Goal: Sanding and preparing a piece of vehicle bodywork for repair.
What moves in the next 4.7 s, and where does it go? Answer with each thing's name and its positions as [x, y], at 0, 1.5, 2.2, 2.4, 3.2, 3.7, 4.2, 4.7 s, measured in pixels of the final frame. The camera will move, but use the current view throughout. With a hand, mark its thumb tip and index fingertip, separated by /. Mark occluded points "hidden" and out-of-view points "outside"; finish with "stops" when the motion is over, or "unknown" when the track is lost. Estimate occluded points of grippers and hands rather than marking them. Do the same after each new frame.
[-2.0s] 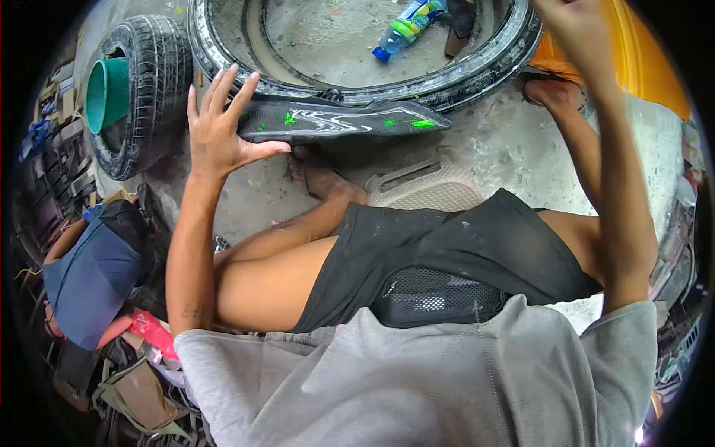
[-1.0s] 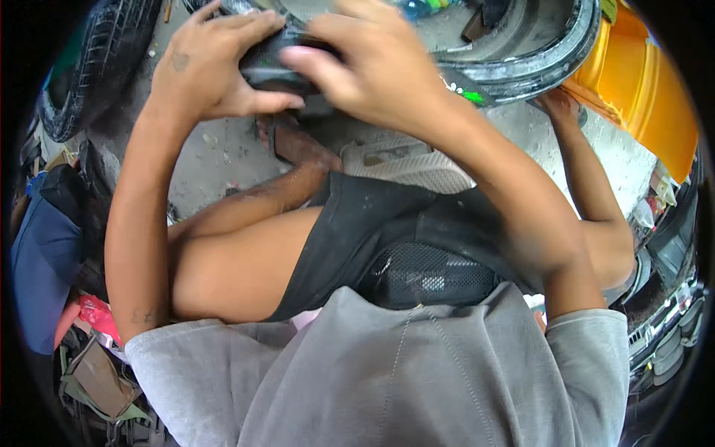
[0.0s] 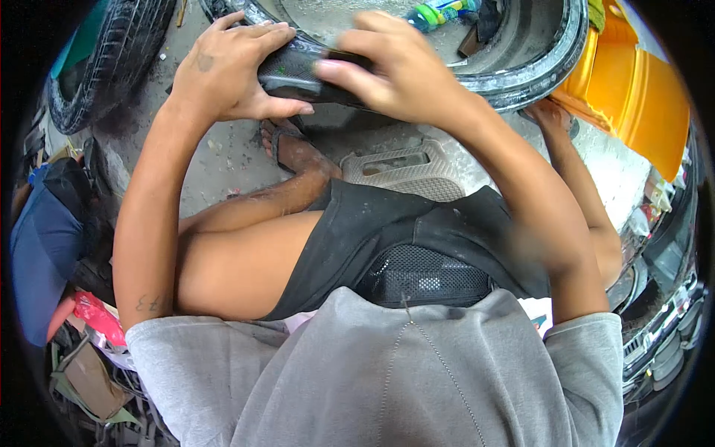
black carbon-pattern body panel with green marks: [307, 76] [293, 75] [352, 76] [295, 76] [359, 80] [359, 79] [355, 80] [291, 91]
small dark sanding block: [349, 59] [316, 62] [421, 90] [338, 65] [442, 66] [432, 61] [417, 56] [295, 57]
left hand: [294, 102]/[293, 26] [303, 103]/[294, 31] [305, 102]/[297, 30] [291, 100]/[287, 28] [293, 94]/[294, 19] [306, 101]/[289, 34] [301, 109]/[287, 40] [290, 101]/[288, 26]
right hand: [325, 75]/[339, 58] [306, 70]/[316, 53] [384, 94]/[395, 85] [320, 76]/[329, 61] [413, 76]/[436, 67] [390, 62]/[410, 55] [388, 67]/[410, 52] [279, 76]/[297, 53]

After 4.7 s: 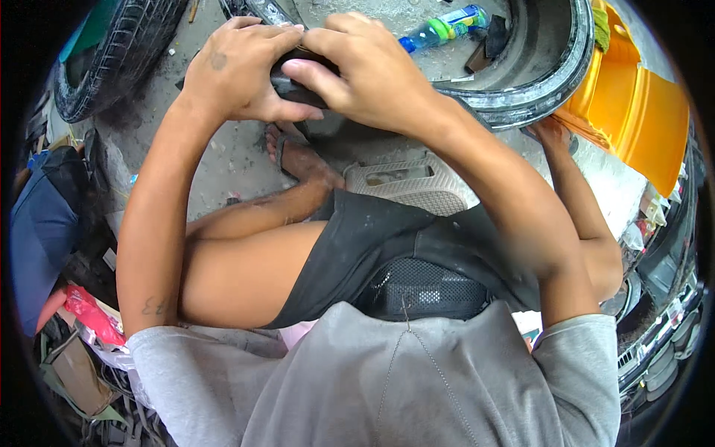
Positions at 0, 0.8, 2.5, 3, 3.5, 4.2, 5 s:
black carbon-pattern body panel with green marks: [304, 94] [308, 92] [374, 93] [399, 95] [410, 103] [344, 84] [337, 84]
small dark sanding block: [313, 59] [318, 54] [385, 25] hidden hidden [486, 133] [351, 3]
left hand: [302, 104]/[306, 28] [316, 111]/[310, 40] [294, 105]/[295, 27] [350, 135]/[352, 40] [377, 141]/[309, 56] [414, 144]/[260, 85] [386, 132]/[250, 76]
right hand: [296, 77]/[315, 56] [304, 60]/[312, 47] [371, 27]/[381, 19] [565, 59]/[567, 61] [576, 45]/[578, 40] [451, 128]/[457, 110] [328, 21]/[342, 3]

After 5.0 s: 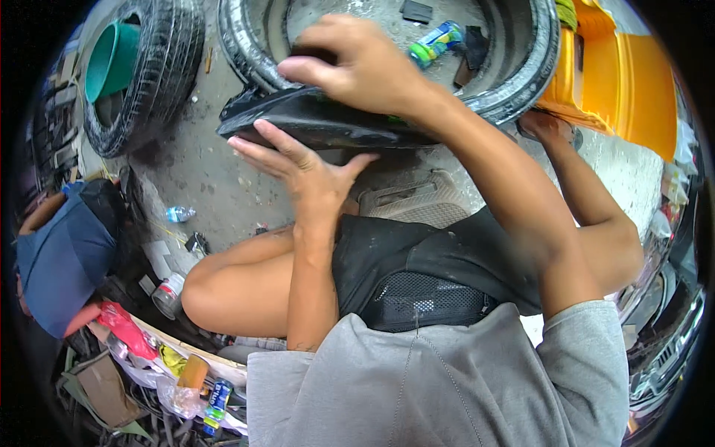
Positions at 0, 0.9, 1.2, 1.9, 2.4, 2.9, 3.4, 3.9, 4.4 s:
black carbon-pattern body panel with green marks: [324, 121] [357, 89] [363, 87] [459, 83] [454, 109] [448, 114] [460, 102] [465, 96] [459, 110]
small dark sanding block: [315, 54] [481, 80] [519, 64] [560, 51] [553, 68] [539, 100] [570, 80] [568, 79] [597, 105]
left hand: [379, 156]/[251, 123] [274, 141]/[324, 26] [302, 139]/[355, 30] [421, 161]/[418, 43] [417, 157]/[439, 82] [412, 159]/[429, 80] [404, 154]/[421, 54] [410, 154]/[420, 44] [418, 163]/[420, 83]
right hand: [298, 73]/[311, 55] [466, 78]/[478, 67] [569, 22]/[571, 27] [552, 51]/[555, 53] [544, 78]/[557, 84] [534, 80]/[545, 85] [552, 67]/[562, 76] [546, 62]/[556, 68] [583, 89]/[587, 91]

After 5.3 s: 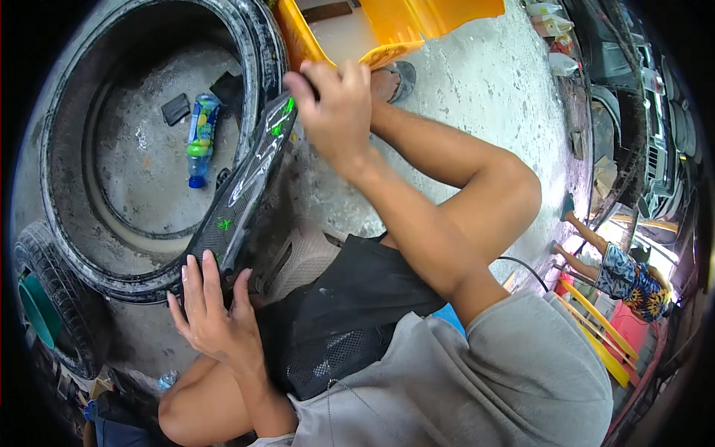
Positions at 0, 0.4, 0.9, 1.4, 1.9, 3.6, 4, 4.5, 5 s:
black carbon-pattern body panel with green marks: [244, 192] [240, 203] [242, 200] [247, 189] [235, 206] [229, 226] [225, 227] [215, 226] [204, 230]
small dark sanding block: [311, 85] [300, 100] [302, 91] [311, 38] [318, 10] hidden hidden [257, 170] hidden
left hand: [240, 274]/[205, 254] [242, 271]/[208, 253] [243, 272]/[210, 254] [236, 279]/[182, 243] [225, 311]/[169, 254] [221, 299]/[171, 245] [223, 299]/[170, 249] [218, 296]/[167, 243] [199, 294]/[162, 227]
right hand: [276, 104]/[295, 88] [274, 104]/[290, 88] [275, 101]/[293, 88] [324, 6]/[337, 5] [311, 25]/[319, 19] [255, 145]/[268, 131] [244, 180]/[259, 171] [242, 171]/[256, 156] [243, 148]/[248, 138]

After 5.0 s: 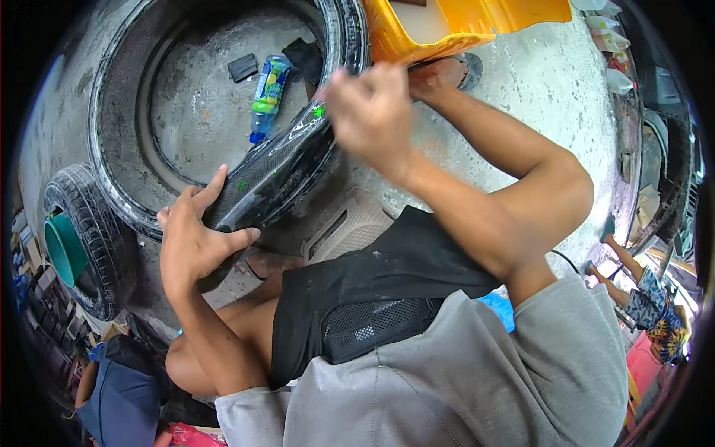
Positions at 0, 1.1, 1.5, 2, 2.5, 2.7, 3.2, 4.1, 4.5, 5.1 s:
black carbon-pattern body panel with green marks: [266, 177] [239, 177] [261, 176] [268, 157] [248, 199] [261, 165] [272, 165] [269, 163] [271, 166] [275, 170]
small dark sanding block: hidden hidden hidden [392, 31] [393, 40] [394, 44] [394, 55] [391, 43] [375, 71] [382, 65]
left hand: [249, 240]/[221, 169] [222, 239]/[163, 222] [242, 231]/[198, 203] [285, 225]/[190, 155] [288, 228]/[197, 155] [290, 224]/[204, 155] [291, 220]/[212, 157] [289, 218]/[212, 158] unknown
right hand: [323, 101]/[330, 92] [420, 11]/[426, 8] outside [350, 37]/[370, 32] [318, 72]/[340, 69] [318, 79]/[339, 72] [355, 61]/[373, 46] [357, 49]/[378, 35] [337, 72]/[356, 58] [344, 67]/[361, 56]

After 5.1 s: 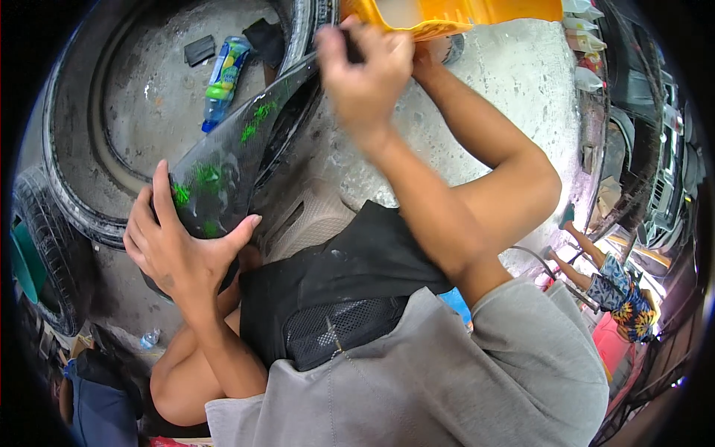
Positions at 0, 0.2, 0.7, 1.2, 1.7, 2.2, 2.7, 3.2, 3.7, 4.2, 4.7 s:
black carbon-pattern body panel with green marks: [229, 162] [228, 159] [225, 166] [232, 160] [240, 167] [247, 164] [229, 159] [215, 153] [218, 152] [222, 156] [222, 164]
small dark sanding block: [352, 47] [374, 22] [329, 87] [382, 18] [337, 80] [349, 49] [332, 49] [309, 66] [363, 17] [341, 52] [318, 80]
left hand: [247, 214]/[162, 158] [248, 212]/[162, 154] [243, 203]/[164, 166] [245, 196]/[169, 163] [248, 200]/[174, 179] [261, 201]/[181, 186] [242, 196]/[166, 162] [225, 187]/[163, 151] [242, 199]/[157, 138] [242, 207]/[167, 145] [245, 208]/[167, 152]
right hand: [310, 48]/[331, 36] [327, 20]/[349, 12] [305, 58]/[324, 47] [340, 16]/[354, 25] [309, 61]/[328, 54] [309, 49]/[333, 47] [303, 34]/[320, 29] [288, 36]/[307, 39] [319, 22]/[337, 21] [311, 43]/[335, 34] [299, 62]/[322, 51]

